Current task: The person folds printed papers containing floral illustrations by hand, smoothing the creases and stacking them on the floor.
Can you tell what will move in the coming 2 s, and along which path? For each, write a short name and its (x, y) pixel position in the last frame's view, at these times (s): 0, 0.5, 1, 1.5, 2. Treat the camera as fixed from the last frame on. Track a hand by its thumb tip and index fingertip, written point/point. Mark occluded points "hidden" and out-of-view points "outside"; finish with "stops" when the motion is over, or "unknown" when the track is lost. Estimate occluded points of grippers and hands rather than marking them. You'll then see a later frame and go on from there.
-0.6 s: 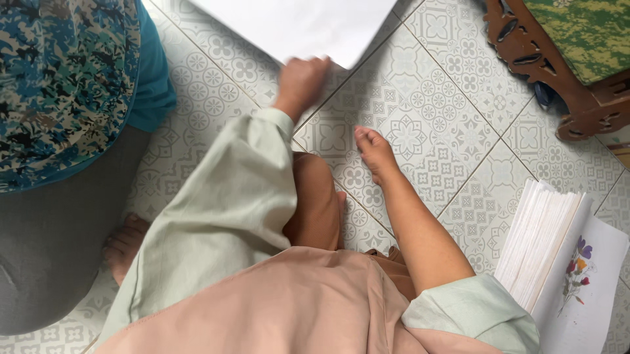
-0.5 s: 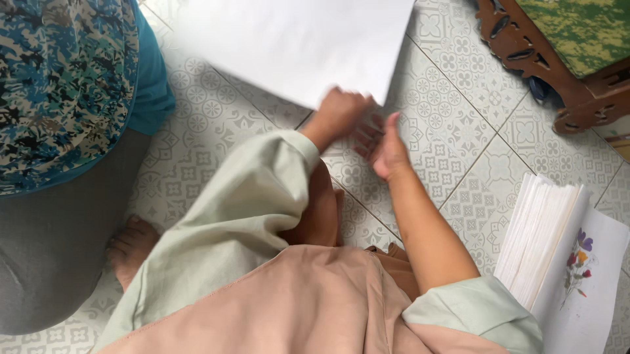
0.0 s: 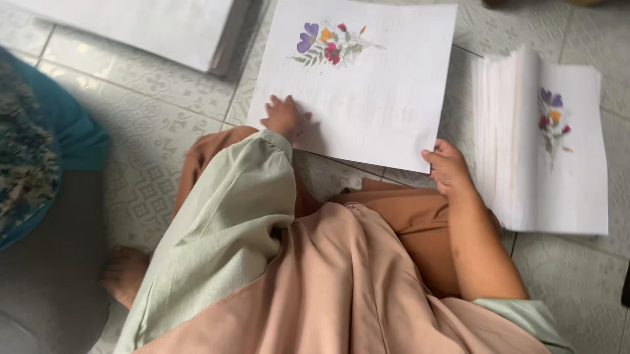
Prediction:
white paper sheet with floral print: (356, 81) (358, 98) (359, 93) (361, 96) (366, 100)
left hand: (311, 117)/(290, 97) (301, 117)/(283, 114) (298, 110)/(282, 111) (294, 111)/(278, 111) (300, 118)/(289, 111)
right hand: (421, 152)/(426, 143) (426, 170)/(436, 151) (418, 165)/(430, 158) (405, 174)/(413, 166) (404, 173)/(413, 165)

